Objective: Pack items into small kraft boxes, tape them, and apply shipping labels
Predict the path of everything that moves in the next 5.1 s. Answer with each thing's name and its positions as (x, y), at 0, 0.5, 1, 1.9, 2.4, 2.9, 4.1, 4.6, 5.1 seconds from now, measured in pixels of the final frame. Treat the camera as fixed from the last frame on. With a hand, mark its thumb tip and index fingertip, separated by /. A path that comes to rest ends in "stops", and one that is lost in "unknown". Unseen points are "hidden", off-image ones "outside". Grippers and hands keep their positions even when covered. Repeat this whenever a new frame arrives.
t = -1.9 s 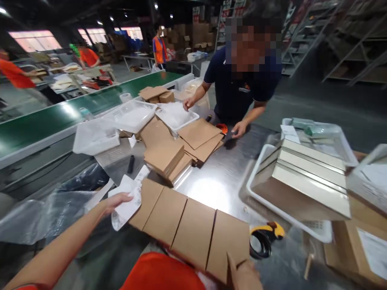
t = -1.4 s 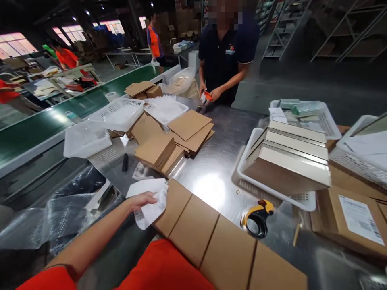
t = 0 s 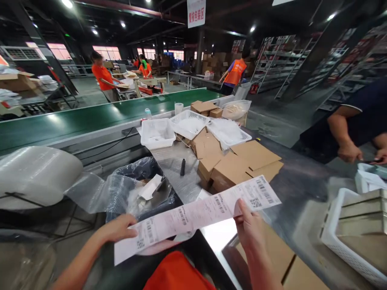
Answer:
strip of shipping labels: (197, 216) (217, 223) (238, 286) (189, 261) (208, 259) (243, 252) (189, 257) (142, 255) (187, 213)
small kraft box: (272, 254) (272, 254) (272, 254) (272, 254) (269, 251) (275, 255) (259, 242) stops
white shipping label: hidden hidden hidden (267, 252) (263, 247) stops
scrap of label backing paper: hidden hidden hidden hidden hidden hidden (236, 235) (150, 185) (150, 185)
left hand: (142, 234)/(138, 232) (221, 232)/(218, 236) (252, 274)/(236, 279) (191, 256)/(182, 256) (213, 250)/(205, 257) (249, 247)/(240, 246) (189, 228)/(182, 232) (137, 237)/(133, 248) (177, 212)/(175, 219)
right hand: (238, 197)/(236, 198) (223, 213)/(217, 212) (245, 275)/(230, 258) (242, 264)/(243, 253) (240, 252)/(249, 240) (254, 271)/(245, 259) (231, 218)/(232, 231) (154, 179)/(151, 186) (195, 196)/(199, 202)

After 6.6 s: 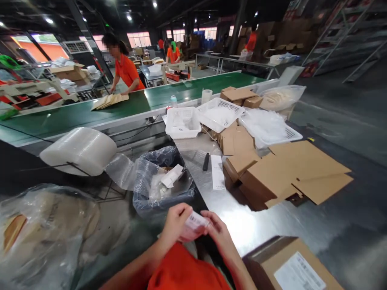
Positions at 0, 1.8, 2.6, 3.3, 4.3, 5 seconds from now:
strip of shipping labels: (193, 226) hidden outside hidden hidden outside
right hand: (208, 216)/(204, 213) outside outside unknown

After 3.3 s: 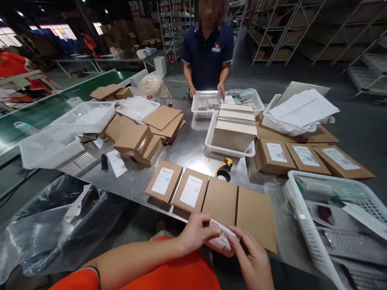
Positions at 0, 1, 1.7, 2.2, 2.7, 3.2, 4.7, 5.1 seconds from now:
strip of shipping labels: (221, 238) hidden (219, 222) (246, 260) (254, 257) hidden (163, 192) (163, 195)
small kraft box: (164, 180) (164, 180) (164, 180) (164, 180) (164, 180) (164, 180) (174, 177) (175, 185)
small kraft box: (191, 191) (191, 191) (191, 191) (191, 191) (191, 191) (191, 191) (194, 189) (199, 195)
white shipping label: hidden hidden hidden hidden (267, 211) (257, 196) (248, 218) (248, 218)
right hand: (229, 235)/(225, 230) (225, 187)/(228, 181) (244, 212)/(224, 205) (255, 248)/(249, 245) (258, 201)/(257, 202) (243, 217)/(240, 201) (251, 215)/(264, 210) unknown

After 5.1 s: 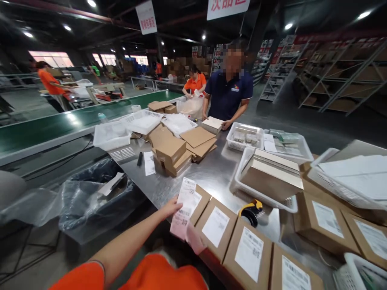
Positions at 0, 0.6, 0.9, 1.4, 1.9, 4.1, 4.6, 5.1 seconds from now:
strip of shipping labels: (184, 211) (181, 223) (149, 191) (132, 168) (146, 177) (157, 195) (160, 207) (149, 191)
small kraft box: (197, 205) (191, 194) stops
small kraft box: (216, 227) (217, 208) stops
small kraft box: (249, 255) (242, 222) stops
small kraft box: (295, 274) hidden hidden hidden (250, 218) (250, 218) (250, 218) hidden
small kraft box: (171, 149) (171, 149) (171, 149) (171, 150) (169, 155) (172, 179) stops
left hand: (187, 207)/(188, 207) (174, 228)/(173, 231) (149, 186)/(154, 185) (139, 154)/(143, 159) (154, 162)/(156, 168) (161, 189)/(159, 197) (162, 199)/(157, 205) (141, 200)/(147, 205)

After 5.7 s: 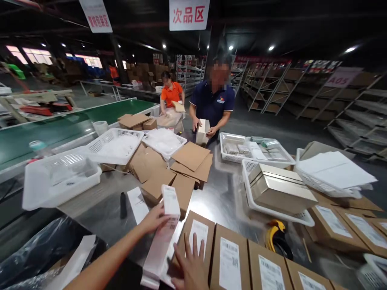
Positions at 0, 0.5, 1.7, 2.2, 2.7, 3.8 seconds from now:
strip of shipping labels: (166, 226) (179, 215) (151, 267) (158, 263) (144, 248) (122, 259)
small kraft box: (183, 192) (178, 190) (162, 225) stops
white shipping label: hidden hidden hidden (167, 227) (169, 227) (153, 221)
left hand: (173, 217)/(175, 218) (184, 214)/(179, 215) (149, 267)/(157, 239) unknown
right hand: (174, 278)/(174, 242) (177, 259)/(174, 245) (154, 247)/(158, 247) (177, 202)/(178, 208) (165, 222)/(168, 207) (128, 237)/(135, 238)

